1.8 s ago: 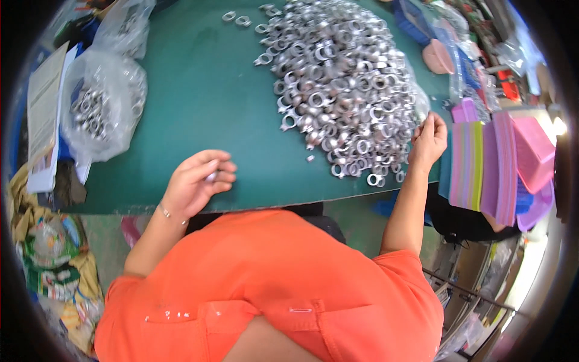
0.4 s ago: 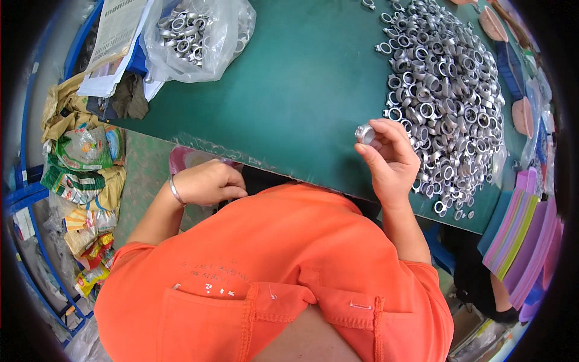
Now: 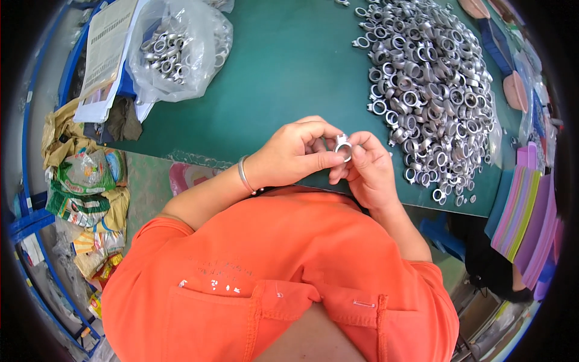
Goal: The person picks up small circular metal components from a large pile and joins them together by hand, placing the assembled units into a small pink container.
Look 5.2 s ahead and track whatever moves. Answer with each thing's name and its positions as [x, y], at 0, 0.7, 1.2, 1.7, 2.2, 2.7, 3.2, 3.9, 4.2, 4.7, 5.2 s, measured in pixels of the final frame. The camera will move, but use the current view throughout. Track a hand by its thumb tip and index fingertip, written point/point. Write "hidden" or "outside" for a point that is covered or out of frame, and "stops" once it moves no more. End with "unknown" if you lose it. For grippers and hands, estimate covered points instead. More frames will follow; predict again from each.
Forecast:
silver metal ring: [343, 149] [332, 142] [328, 141] [314, 127] [311, 128] [308, 128] [312, 147] [227, 87] [262, 100] [315, 122] [312, 126]
silver metal ring: hidden [359, 128] [356, 137] [381, 147] [381, 145] [380, 143] [366, 151] [369, 144] [370, 142] [372, 137] [377, 147]
silver metal ring: hidden hidden hidden hidden [350, 114] [333, 127] [330, 136] [247, 81] hidden hidden hidden
silver metal ring: [378, 107] [378, 107] [378, 107] [378, 107] [371, 117] [353, 129] [367, 136] [268, 80] hidden hidden hidden
left hand: [332, 159]/[339, 142] [332, 159]/[333, 134] [329, 159]/[330, 133] [335, 135]/[337, 128] [346, 125]/[343, 117] [324, 121]/[332, 111] [316, 116]/[341, 123] [256, 86]/[246, 80] [179, 35]/[171, 32] [339, 124]/[341, 121] [335, 127]/[340, 123]
right hand: [357, 148]/[347, 141] [365, 137]/[368, 133] [372, 130]/[355, 126] [379, 154]/[375, 133] [376, 129]/[375, 130] [352, 144]/[369, 134] [386, 130]/[358, 123] [361, 140]/[359, 128] [392, 106]/[399, 110] [341, 133]/[354, 116] [341, 140]/[358, 117]

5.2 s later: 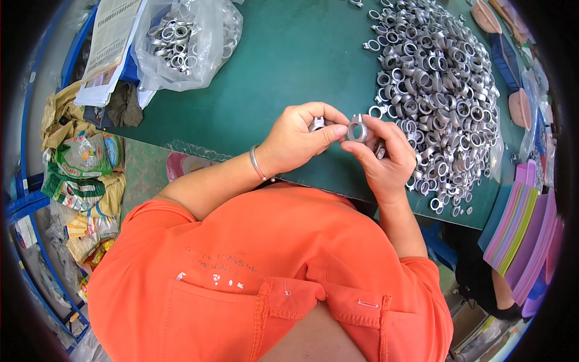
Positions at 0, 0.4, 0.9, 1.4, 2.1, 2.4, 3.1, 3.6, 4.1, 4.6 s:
pile of silver metal rings: [438, 95] [438, 95] [438, 95] [438, 95] [438, 95] [438, 95] [439, 97] [431, 102] [445, 84] [432, 80]
silver metal ring: [317, 125] [310, 150] [311, 125] [308, 133] [172, 175] hidden hidden hidden hidden hidden
silver metal ring: [381, 151] [379, 154] [377, 156] [375, 166] hidden hidden hidden hidden hidden hidden
silver metal ring: [357, 131] [327, 135] hidden hidden hidden hidden hidden hidden hidden hidden
silver metal ring: [375, 112] [374, 111] [352, 130] [350, 135] [173, 165] hidden hidden hidden hidden hidden
left hand: [341, 128]/[346, 125] [322, 127]/[335, 136] [336, 131]/[335, 126] [330, 133]/[337, 136] [168, 161]/[178, 152] [202, 174]/[204, 171] [419, 10]/[416, 3] [459, 25]/[458, 33] [394, 18]/[403, 29] [322, 64]/[335, 74]
right hand: [345, 141]/[364, 120] [366, 122]/[375, 118] [351, 142]/[356, 136] [349, 146]/[362, 139] [299, 121]/[297, 117] [295, 125]/[296, 124] [465, 29]/[471, 32] [435, 38]/[450, 31] [373, 49]/[378, 40] [323, 126]/[319, 122]

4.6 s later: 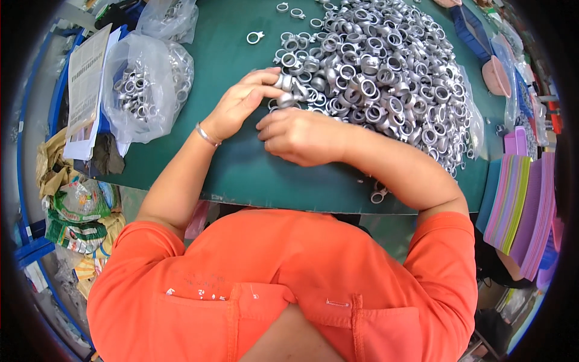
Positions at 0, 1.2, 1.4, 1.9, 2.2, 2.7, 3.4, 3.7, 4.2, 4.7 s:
pile of silver metal rings: [385, 77] [389, 105] stops
silver metal ring: [378, 195] [366, 202] [345, 202] [329, 199] [323, 200] [312, 193] [291, 177] [289, 175] [286, 176] [279, 181]
silver metal ring: hidden [361, 182] [361, 182] [361, 182] [361, 182] [362, 181] [361, 185] [397, 176] [373, 184] [346, 192]
silver metal ring: hidden hidden hidden hidden hidden hidden hidden hidden [357, 169] [318, 173]
left hand: [262, 92]/[284, 96] [295, 169]/[300, 166] [320, 196]/[323, 192] [315, 195]/[316, 191] [317, 189]/[317, 207] [305, 187]/[311, 191] [289, 178]/[293, 175] [288, 176]/[292, 175] [290, 176]/[295, 175] [307, 181]/[312, 178]
right hand: [280, 150]/[274, 146] [360, 208]/[370, 199] [346, 210]/[357, 198] [325, 209]/[358, 187] [325, 203]/[334, 198] [355, 189]/[366, 179] [370, 190]/[370, 169] [387, 185]/[395, 162] [361, 177]/[367, 169] [321, 189]/[328, 178]

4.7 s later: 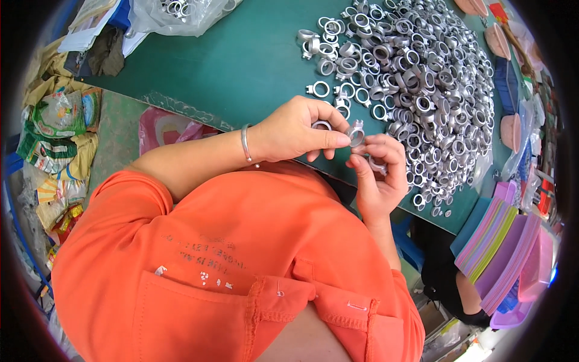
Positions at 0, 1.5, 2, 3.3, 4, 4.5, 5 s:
silver metal ring: [321, 128] [294, 103] hidden hidden hidden hidden hidden
silver metal ring: [377, 166] hidden [378, 141] hidden hidden hidden hidden
silver metal ring: hidden [324, 109] [329, 121] hidden hidden hidden hidden
silver metal ring: [342, 111] [342, 113] [368, 126] [341, 113] [294, 80] [298, 90] [301, 97]
silver metal ring: hidden hidden hidden [343, 102] [391, 132] [389, 139] [386, 146]
silver metal ring: hidden hidden hidden [325, 86] [325, 86] [323, 92] [326, 113]
silver metal ring: hidden hidden hidden hidden [351, 86] [348, 96] [372, 123]
left hand: [347, 139]/[348, 139] [319, 105]/[323, 100] [322, 130]/[325, 123] [322, 99]/[333, 95] [296, 83]/[305, 79] [320, 102]/[319, 94] [322, 122]/[325, 100]
right hand: [352, 154]/[365, 145] [344, 123]/[358, 115] [355, 138]/[367, 121] [336, 108]/[354, 98] [403, 135]/[393, 119] [347, 109]/[351, 104] [364, 138]/[379, 126]

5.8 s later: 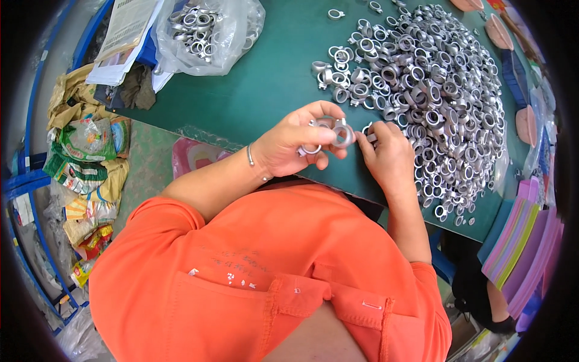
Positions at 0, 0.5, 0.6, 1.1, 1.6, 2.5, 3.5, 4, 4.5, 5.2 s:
silver metal ring: [322, 126] [330, 139] [331, 140] [323, 163] [214, 154] hidden hidden hidden hidden hidden
silver metal ring: [369, 132] [366, 149] [365, 150] [346, 150] [225, 143] hidden hidden hidden hidden hidden
silver metal ring: hidden hidden hidden hidden hidden [362, 146] [376, 152] [382, 154] hidden hidden
silver metal ring: hidden hidden hidden hidden hidden hidden [362, 124] [360, 142] [203, 16] hidden
silver metal ring: hidden hidden hidden hidden hidden hidden hidden [369, 102] [370, 102] [389, 135]
left hand: [330, 125]/[341, 118] [353, 149]/[354, 144] [354, 152]/[355, 147] [340, 125]/[357, 146] [213, 134]/[224, 130] [241, 169]/[240, 163] [326, 129]/[326, 120] [346, 147]/[355, 131] [209, 24]/[202, 12] [344, 129]/[353, 112]
right hand: [363, 135]/[374, 136] [361, 160]/[375, 158] [360, 161]/[374, 159] [347, 164]/[354, 164] [365, 100]/[368, 92] [365, 159]/[379, 135] [362, 131]/[367, 127] [353, 151]/[380, 147] [381, 110]/[383, 102] [405, 135]/[389, 119]

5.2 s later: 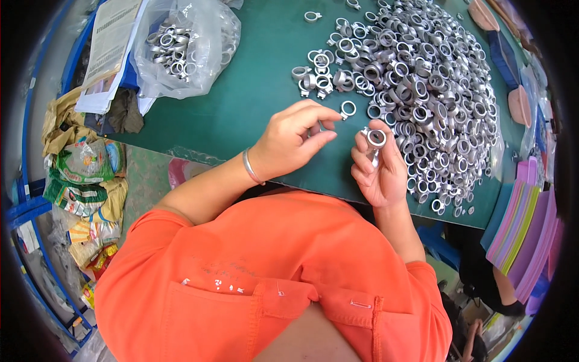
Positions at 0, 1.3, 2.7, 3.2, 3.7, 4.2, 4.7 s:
silver metal ring: [314, 129] [341, 150] hidden [299, 137] [300, 138] stops
silver metal ring: [375, 138] [354, 151] hidden hidden hidden hidden hidden
silver metal ring: hidden hidden [321, 126] [330, 140] [330, 149] stops
silver metal ring: hidden hidden [347, 135] [359, 151] [356, 153] [349, 153] [346, 154]
left hand: [330, 135]/[337, 118] [330, 163]/[340, 139] [320, 138]/[317, 130] [323, 146]/[326, 124] [319, 143]/[330, 135] [314, 139]/[328, 133] [319, 141]/[335, 130]
right hand: [393, 134]/[375, 120] [352, 164]/[356, 138] [347, 149]/[352, 142] [359, 166]/[371, 152] [346, 164]/[378, 150] [344, 158]/[365, 145] [338, 166]/[369, 143]

